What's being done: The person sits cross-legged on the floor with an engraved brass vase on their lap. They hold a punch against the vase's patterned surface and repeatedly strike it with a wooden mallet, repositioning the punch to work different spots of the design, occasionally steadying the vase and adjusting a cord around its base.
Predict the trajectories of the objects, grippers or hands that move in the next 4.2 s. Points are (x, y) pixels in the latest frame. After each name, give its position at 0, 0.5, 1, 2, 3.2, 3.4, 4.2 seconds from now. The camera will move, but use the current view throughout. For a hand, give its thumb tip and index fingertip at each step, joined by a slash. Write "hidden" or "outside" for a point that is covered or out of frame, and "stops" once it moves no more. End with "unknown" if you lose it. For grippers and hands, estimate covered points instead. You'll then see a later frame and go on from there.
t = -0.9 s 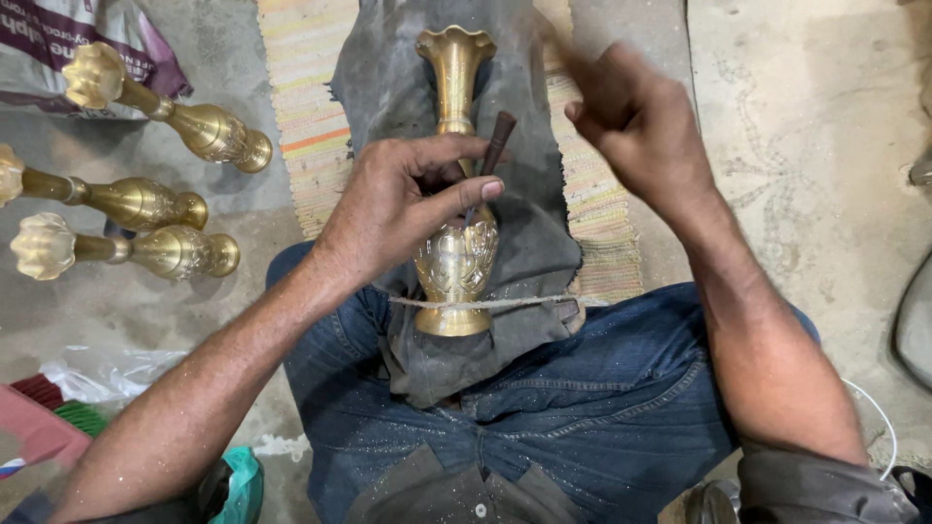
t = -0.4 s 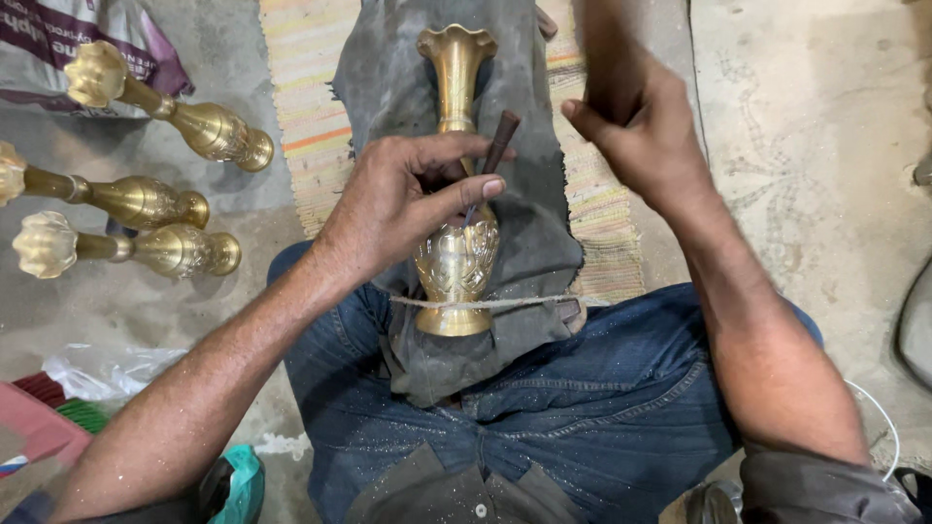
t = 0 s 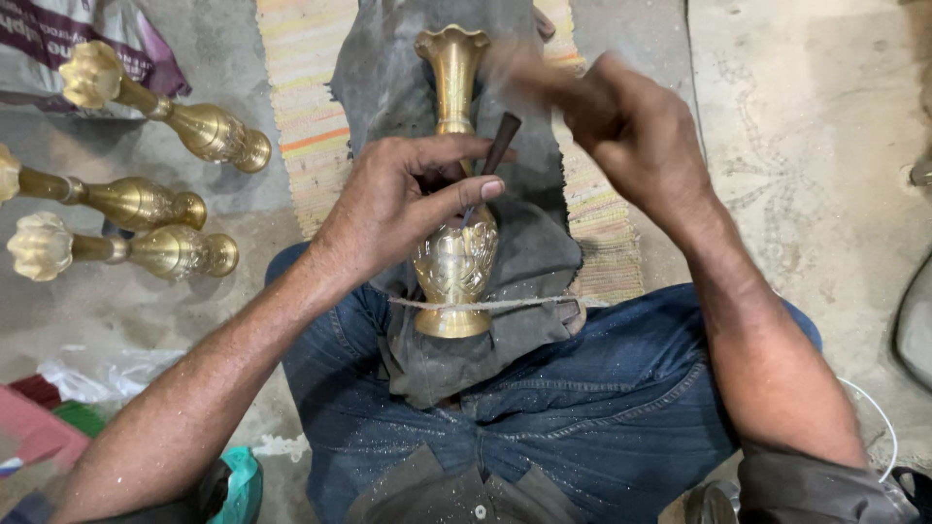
wooden mallet: (556, 87) (621, 70) (548, 111) (539, 107) (515, 45) (487, 35) (513, 36)
dark metal punch: (492, 162) (493, 164) (494, 164) (493, 159) (443, 150) (466, 147) (464, 151)
left hand: (492, 195)/(496, 161) (493, 193)/(499, 156) (492, 194)/(503, 158) (482, 191)/(494, 155) (461, 178)/(440, 142) (484, 173)/(460, 138) (481, 177)/(456, 156)
right hand: (571, 120)/(593, 111) (573, 123)/(596, 109) (568, 127)/(602, 114) (563, 136)/(589, 117) (544, 115)/(562, 49) (547, 85)/(551, 31) (573, 79)/(579, 44)

